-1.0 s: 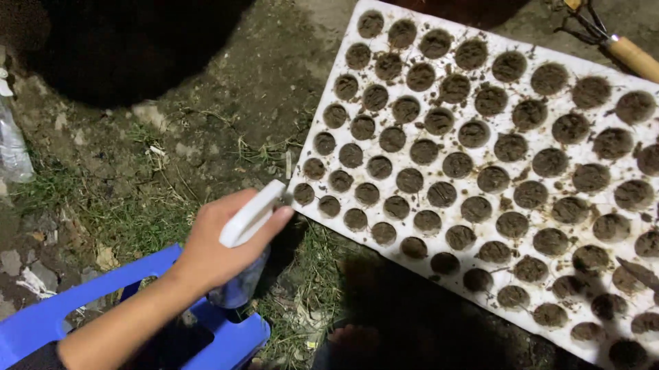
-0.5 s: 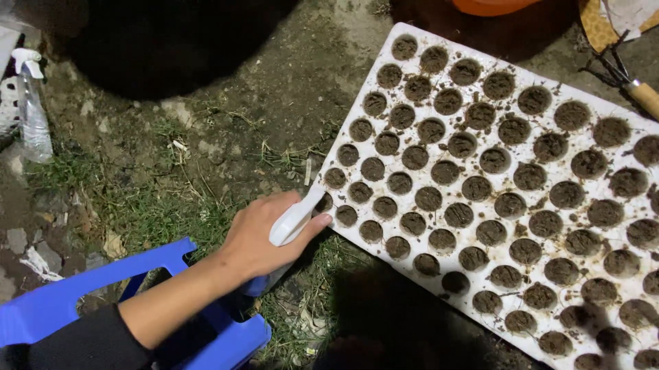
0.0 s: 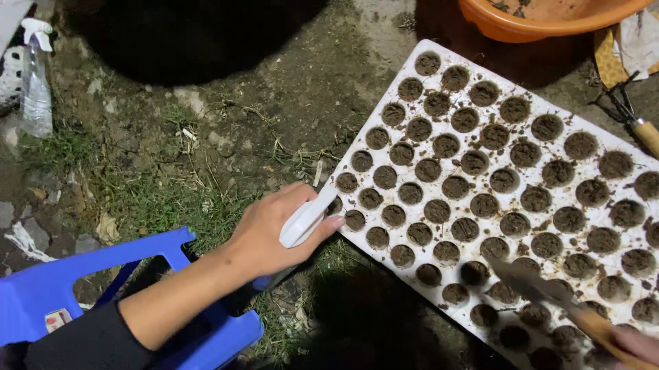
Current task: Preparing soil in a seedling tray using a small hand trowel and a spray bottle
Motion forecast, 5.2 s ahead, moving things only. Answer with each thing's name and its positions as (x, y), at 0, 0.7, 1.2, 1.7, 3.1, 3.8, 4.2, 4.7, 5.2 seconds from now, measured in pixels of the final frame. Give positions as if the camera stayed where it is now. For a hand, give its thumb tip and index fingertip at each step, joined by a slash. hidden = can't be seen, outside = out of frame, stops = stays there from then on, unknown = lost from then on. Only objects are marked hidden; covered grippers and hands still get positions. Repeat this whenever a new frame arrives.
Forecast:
clear spray bottle with white trigger head: (295, 234) (242, 205) (244, 207) (246, 207) (306, 246) (313, 249) (311, 244) (256, 218) (253, 217)
small hand trowel with wooden handle: (577, 311) (370, 216) (369, 215) (365, 226) (561, 237) (527, 260) (471, 252) (399, 245) (393, 238)
left hand: (339, 221)/(313, 219) (267, 188)/(257, 169) (267, 190)/(260, 172) (274, 191)/(263, 173) (355, 237)/(329, 239) (365, 234)/(333, 240) (356, 236)/(329, 233) (274, 200)/(274, 186) (270, 198)/(267, 184)
right hand: (639, 350)/(613, 322) (367, 264)/(359, 220) (369, 239)/(364, 220) (367, 244)/(359, 230) (593, 268)/(589, 235) (538, 273)/(534, 248) (472, 284)/(471, 248) (392, 262)/(387, 233) (392, 257)/(390, 232)

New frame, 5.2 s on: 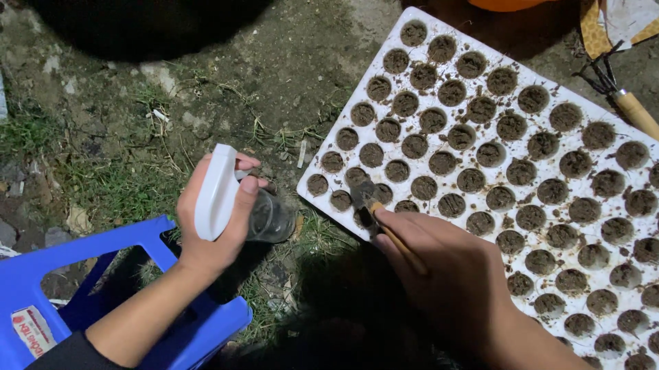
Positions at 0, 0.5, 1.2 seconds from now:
right hand: (383, 237)/(380, 212) (380, 248)/(372, 225) (383, 239)/(378, 214)

